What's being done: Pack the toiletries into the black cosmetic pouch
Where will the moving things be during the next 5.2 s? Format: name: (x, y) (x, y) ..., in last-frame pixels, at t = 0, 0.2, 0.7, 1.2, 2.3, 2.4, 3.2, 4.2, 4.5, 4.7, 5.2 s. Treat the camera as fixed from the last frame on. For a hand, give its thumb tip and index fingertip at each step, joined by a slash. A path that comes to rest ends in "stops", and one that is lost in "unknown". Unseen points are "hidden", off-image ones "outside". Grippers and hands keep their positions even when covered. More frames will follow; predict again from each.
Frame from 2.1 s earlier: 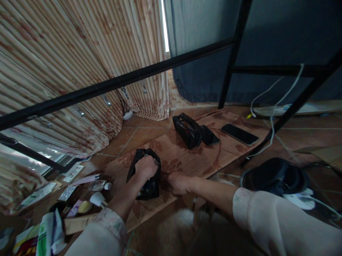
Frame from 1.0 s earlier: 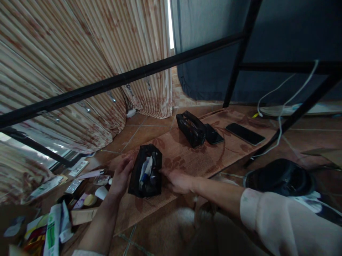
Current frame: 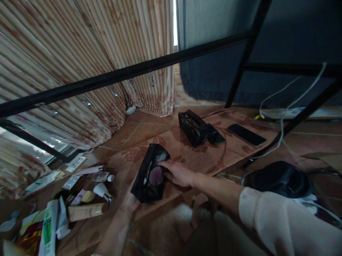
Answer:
black cosmetic pouch: (151, 174) (151, 173) (152, 174) (158, 166) (161, 155) stops
left hand: (142, 176)/(147, 172) (139, 178)/(147, 174) (150, 202)/(150, 187) (164, 188)/(159, 177) (163, 178)/(159, 172) (163, 177)/(159, 172) (163, 177)/(161, 175) (164, 177)/(161, 175) (164, 177)/(160, 174) (163, 177)/(159, 173) (164, 177)/(159, 172)
right hand: (166, 176)/(157, 165) (165, 180)/(160, 166) (169, 179)/(165, 164) (172, 174)/(167, 161) (169, 184)/(166, 182) (168, 183)/(165, 182) (168, 181)/(169, 185) stops

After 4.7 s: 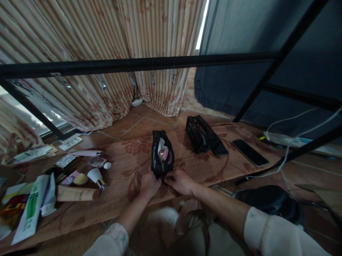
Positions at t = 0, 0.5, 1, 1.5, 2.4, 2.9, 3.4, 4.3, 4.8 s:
right hand: (166, 181)/(165, 185) (165, 181)/(165, 185) (165, 181)/(165, 186) (165, 181)/(167, 187) (165, 180)/(167, 185) (164, 178)/(166, 184) (164, 172)/(167, 179) (172, 191)/(175, 195) (171, 178)/(168, 162)

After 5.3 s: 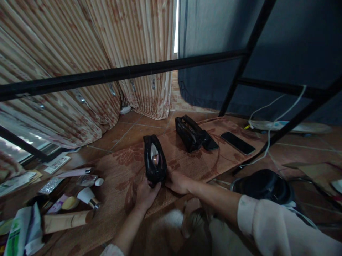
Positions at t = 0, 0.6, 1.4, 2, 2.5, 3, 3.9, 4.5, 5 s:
right hand: (165, 186)/(161, 168) (168, 185)/(165, 171) (168, 185)/(165, 172) stops

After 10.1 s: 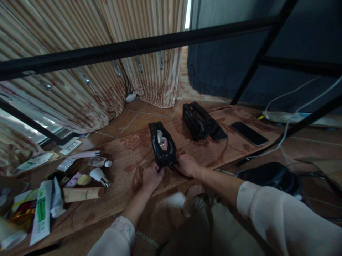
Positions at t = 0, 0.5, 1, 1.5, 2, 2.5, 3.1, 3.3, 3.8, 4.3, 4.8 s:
right hand: (174, 165)/(176, 162) (175, 163)/(177, 162) (174, 165)/(176, 161) (174, 162)/(177, 162) (171, 165)/(176, 162) (170, 162)/(176, 162) (170, 161)/(177, 163) (169, 162)/(176, 162) (170, 161)/(177, 160) stops

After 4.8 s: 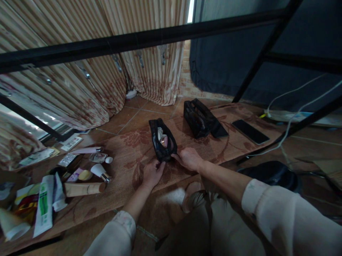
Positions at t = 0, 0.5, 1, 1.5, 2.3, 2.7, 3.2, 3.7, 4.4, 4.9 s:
black cosmetic pouch: (162, 141) (162, 141) (162, 140) (162, 140) (162, 141) (162, 141) (161, 141) (162, 141) (162, 142) (172, 134)
left hand: (163, 163)/(163, 165) (163, 163)/(163, 165) (163, 163)/(164, 164) (163, 163)/(163, 164) (163, 163)/(163, 166) (164, 163)/(163, 165) (164, 163)/(164, 164) (163, 163)/(163, 166) (168, 163)/(166, 155) (173, 153)/(173, 143)
right hand: (171, 156)/(177, 155) (171, 156)/(177, 155) (171, 153)/(177, 154) (172, 153)/(177, 154) (174, 151)/(177, 153) (174, 150)/(177, 151) (174, 149)/(176, 151) (174, 159)/(178, 155) (173, 163)/(175, 156) (180, 155)/(181, 152)

